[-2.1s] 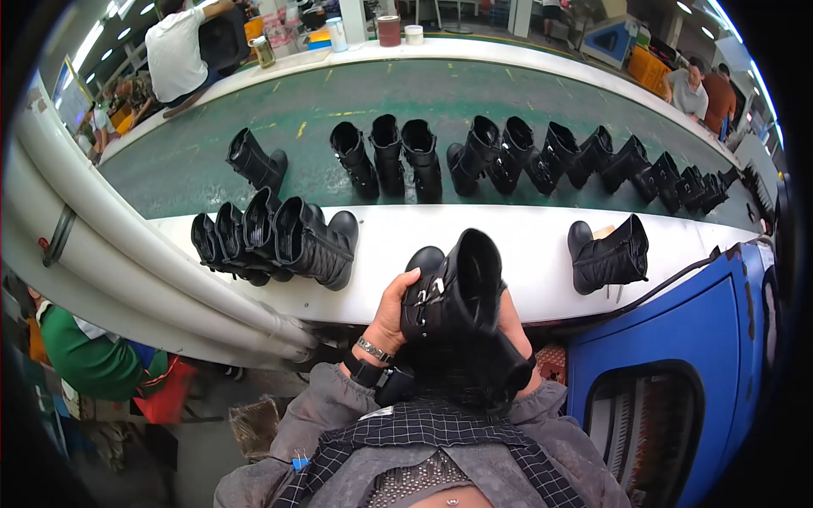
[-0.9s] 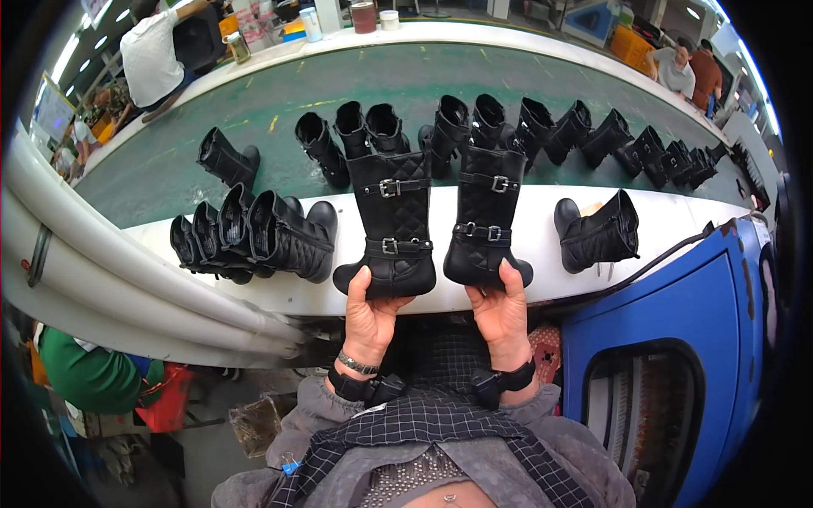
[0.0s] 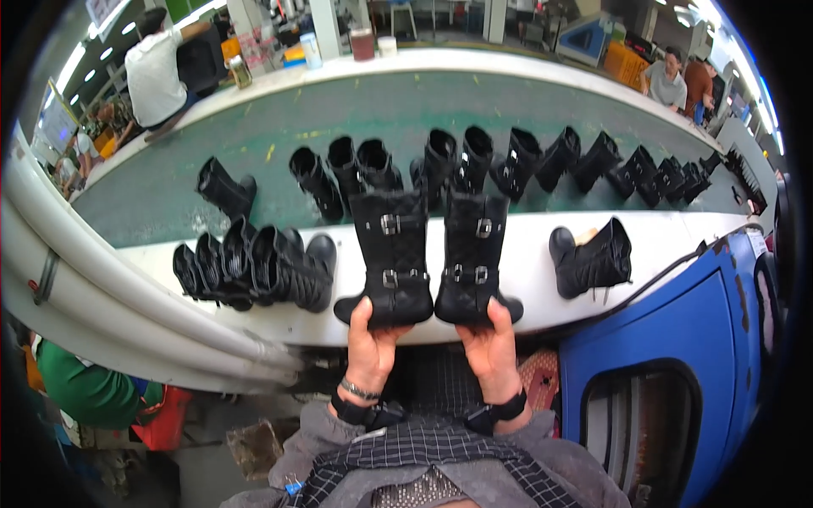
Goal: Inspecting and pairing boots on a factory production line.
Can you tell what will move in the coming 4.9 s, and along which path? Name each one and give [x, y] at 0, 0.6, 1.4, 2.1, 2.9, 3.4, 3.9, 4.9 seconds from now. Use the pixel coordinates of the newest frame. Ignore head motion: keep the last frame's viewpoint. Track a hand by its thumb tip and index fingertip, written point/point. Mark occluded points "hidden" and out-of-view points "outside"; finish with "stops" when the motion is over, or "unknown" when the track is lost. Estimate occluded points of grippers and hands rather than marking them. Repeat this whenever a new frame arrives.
black buckled boot: [390, 260] [390, 265] [393, 255] [392, 260] [384, 291] [354, 283] [375, 271] [312, 283]
black buckled boot: [474, 258] [472, 266] [475, 252] [470, 259] [456, 292] [567, 259] [561, 255] [561, 255]
left hand: [361, 299]/[385, 287] [363, 305]/[381, 291] [366, 292]/[382, 280] [366, 298]/[380, 285] [342, 271]/[375, 266] [347, 279]/[379, 272] [355, 267]/[379, 263] [347, 326]/[306, 305]
right hand: [494, 300]/[479, 291] [489, 303]/[476, 294] [493, 291]/[479, 284] [488, 298]/[473, 287] [455, 335]/[470, 287] [550, 282]/[570, 268] [405, 292]/[408, 266] [346, 252]/[344, 223]

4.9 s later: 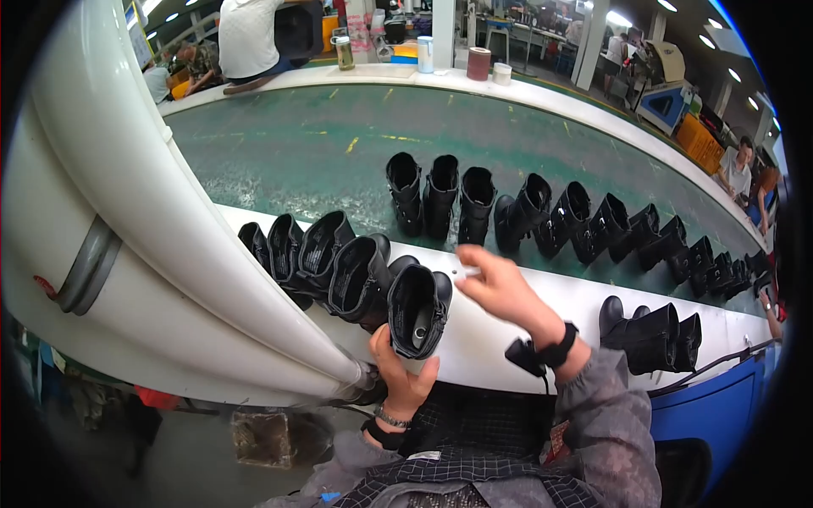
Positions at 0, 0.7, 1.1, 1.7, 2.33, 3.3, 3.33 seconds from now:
black buckled boot: [405, 192] [433, 177] [482, 314] [465, 319] [468, 327] [475, 358] [476, 357]
black buckled boot: [441, 196] [441, 196] [441, 196] [432, 195] [600, 316] [581, 382] [581, 382]
left hand: [435, 358]/[395, 325] [443, 344]/[410, 325] [497, 403]/[450, 377] [472, 352]/[445, 330] [476, 356]/[459, 327] [490, 370]/[489, 352] [491, 370]/[489, 352]
right hand: [455, 284]/[457, 251] [461, 174]/[472, 170] [497, 340]/[500, 312] [433, 185]/[434, 174] [617, 335]/[628, 333] [573, 394]/[568, 380] [572, 395]/[567, 380]

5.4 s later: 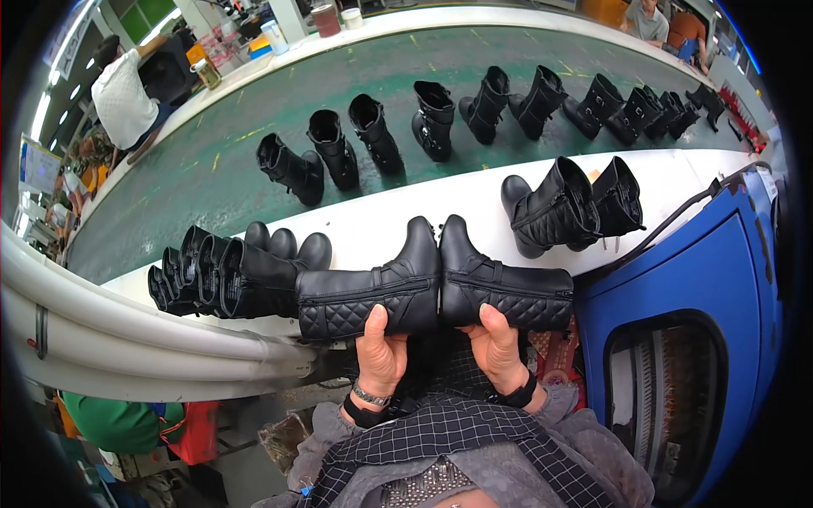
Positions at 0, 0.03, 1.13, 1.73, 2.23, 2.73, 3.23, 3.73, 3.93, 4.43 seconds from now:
black buckled boot: [375, 292] [375, 292] [373, 272] [328, 268] [347, 268] [345, 268] [321, 273] stops
black buckled boot: [498, 284] [498, 284] [457, 262] [562, 205] [555, 205] stops
black buckled boot: [291, 169] [291, 169] [291, 169] [291, 169] [291, 169] [278, 160] [376, 266] [450, 276] [431, 261] [414, 255]
black buckled boot: [334, 150] [334, 150] [334, 150] [334, 150] [334, 150] [334, 150] [334, 150] [334, 150] [313, 156] [479, 157]
left hand: [379, 307]/[379, 284] [379, 307]/[379, 283] [411, 291]/[395, 274] [371, 283]/[347, 271] [387, 289]/[353, 273] [387, 288]/[352, 272] [420, 334]/[366, 330] [444, 297]/[408, 266] [444, 293]/[408, 267] [437, 290]/[410, 267]
right hand: [485, 307]/[474, 283] [485, 307]/[474, 282] [440, 295]/[474, 251] [534, 225]/[558, 198] [339, 204]/[328, 148] [277, 144]/[286, 133] [393, 295]/[380, 268] [325, 167]/[327, 134] [313, 163]/[318, 148] [521, 205]/[533, 198]

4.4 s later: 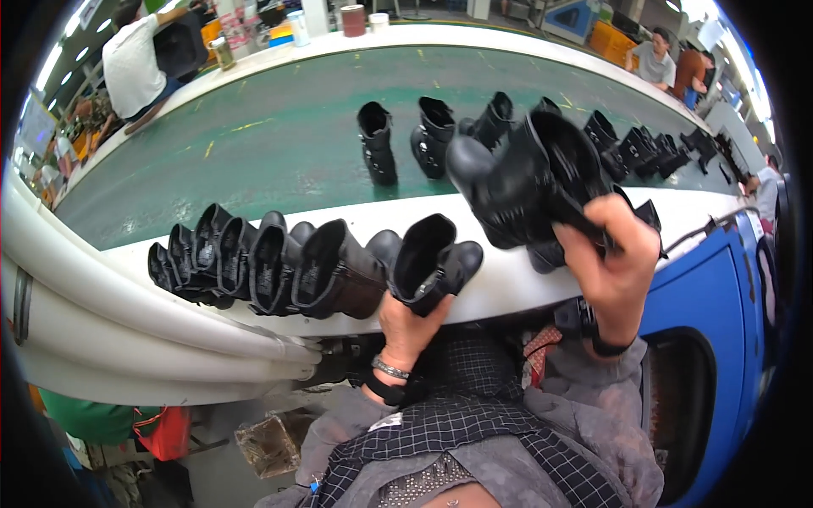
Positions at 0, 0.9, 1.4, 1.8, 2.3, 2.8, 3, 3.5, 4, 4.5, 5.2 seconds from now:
black buckled boot: [429, 263] [426, 305] [434, 309] [433, 309] [444, 309] [427, 314] [434, 319] [423, 255] [458, 255] [481, 242] [546, 232]
black buckled boot: [527, 180] [556, 291] [548, 315] [548, 315] [494, 313] [490, 315] [490, 319] [492, 281] [530, 251] [629, 326] [481, 274]
left hand: [448, 298]/[425, 273] [454, 325]/[446, 303] [455, 324]/[459, 308] [457, 327]/[461, 309] [474, 322]/[457, 294] [429, 288]/[434, 277] [445, 296]/[449, 270] [438, 270]/[445, 256] [479, 309]/[461, 265] [503, 292]/[472, 248] [381, 319]/[344, 301]
right hand: [557, 226]/[569, 221] [540, 306]/[547, 289] [551, 330]/[531, 316] [546, 333]/[527, 315] [499, 329]/[515, 309] [509, 323]/[512, 269] [507, 329]/[502, 267] [516, 274]/[510, 252] [498, 289]/[519, 260] [614, 356]/[626, 327] [459, 317]/[467, 289]

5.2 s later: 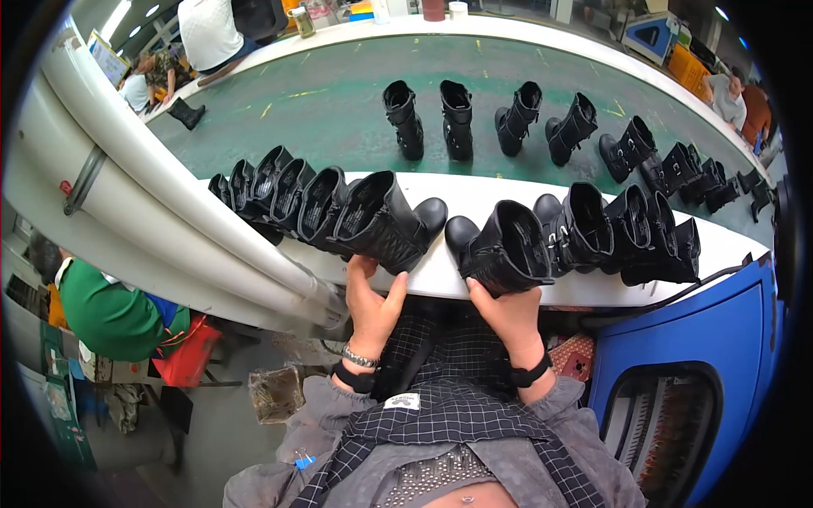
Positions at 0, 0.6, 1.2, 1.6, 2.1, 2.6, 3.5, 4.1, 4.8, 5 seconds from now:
black buckled boot: [386, 222] [416, 275] [429, 285] [435, 280] [467, 284] [480, 293] [433, 317] [467, 261] [474, 260] [475, 260]
black buckled boot: [500, 250] [530, 297] [535, 301] [529, 299] [510, 289] [510, 300] [510, 301] [553, 269] stops
left hand: [403, 274]/[374, 250] [431, 292]/[427, 280] [436, 303]/[435, 286] [451, 314]/[442, 288] [451, 255]/[447, 236] [470, 263]/[463, 235] [408, 255]/[458, 269] [413, 291]/[436, 282] [427, 295]/[445, 285] [428, 295]/[448, 286]
right hand: [472, 285]/[485, 261] [527, 313]/[521, 297] [534, 317]/[519, 302] [511, 330]/[526, 296] [514, 275]/[524, 246] [507, 279]/[530, 237] [565, 285]/[543, 278] [580, 328]/[556, 308] [572, 319]/[552, 302] [572, 320]/[552, 303]

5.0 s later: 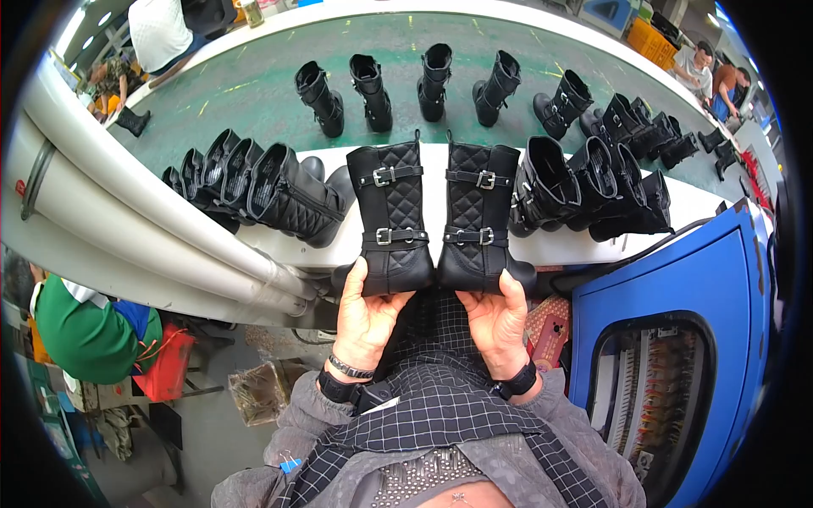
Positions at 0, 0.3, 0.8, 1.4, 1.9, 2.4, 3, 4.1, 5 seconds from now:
black buckled boot: [389, 218] [392, 220] [396, 221] [397, 222] [371, 239] [344, 262] [370, 296] [367, 273] [422, 195]
black buckled boot: [480, 218] [481, 221] [483, 220] [480, 220] [447, 234] [416, 317] [446, 323] [445, 299] [477, 201]
left hand: [357, 260]/[379, 251] [360, 260]/[382, 252] [362, 263]/[383, 252] [363, 264]/[382, 253] [349, 266]/[382, 246] [374, 259]/[408, 243] [382, 253]/[415, 240] [398, 255]/[425, 241] [400, 222]/[437, 225]
right hand: [507, 273]/[486, 258] [508, 273]/[486, 258] [508, 276]/[488, 259] [506, 278]/[486, 264] [491, 282]/[454, 269] [467, 271]/[425, 282] [477, 277]/[432, 275] [484, 258]/[440, 266] [499, 229]/[466, 234]

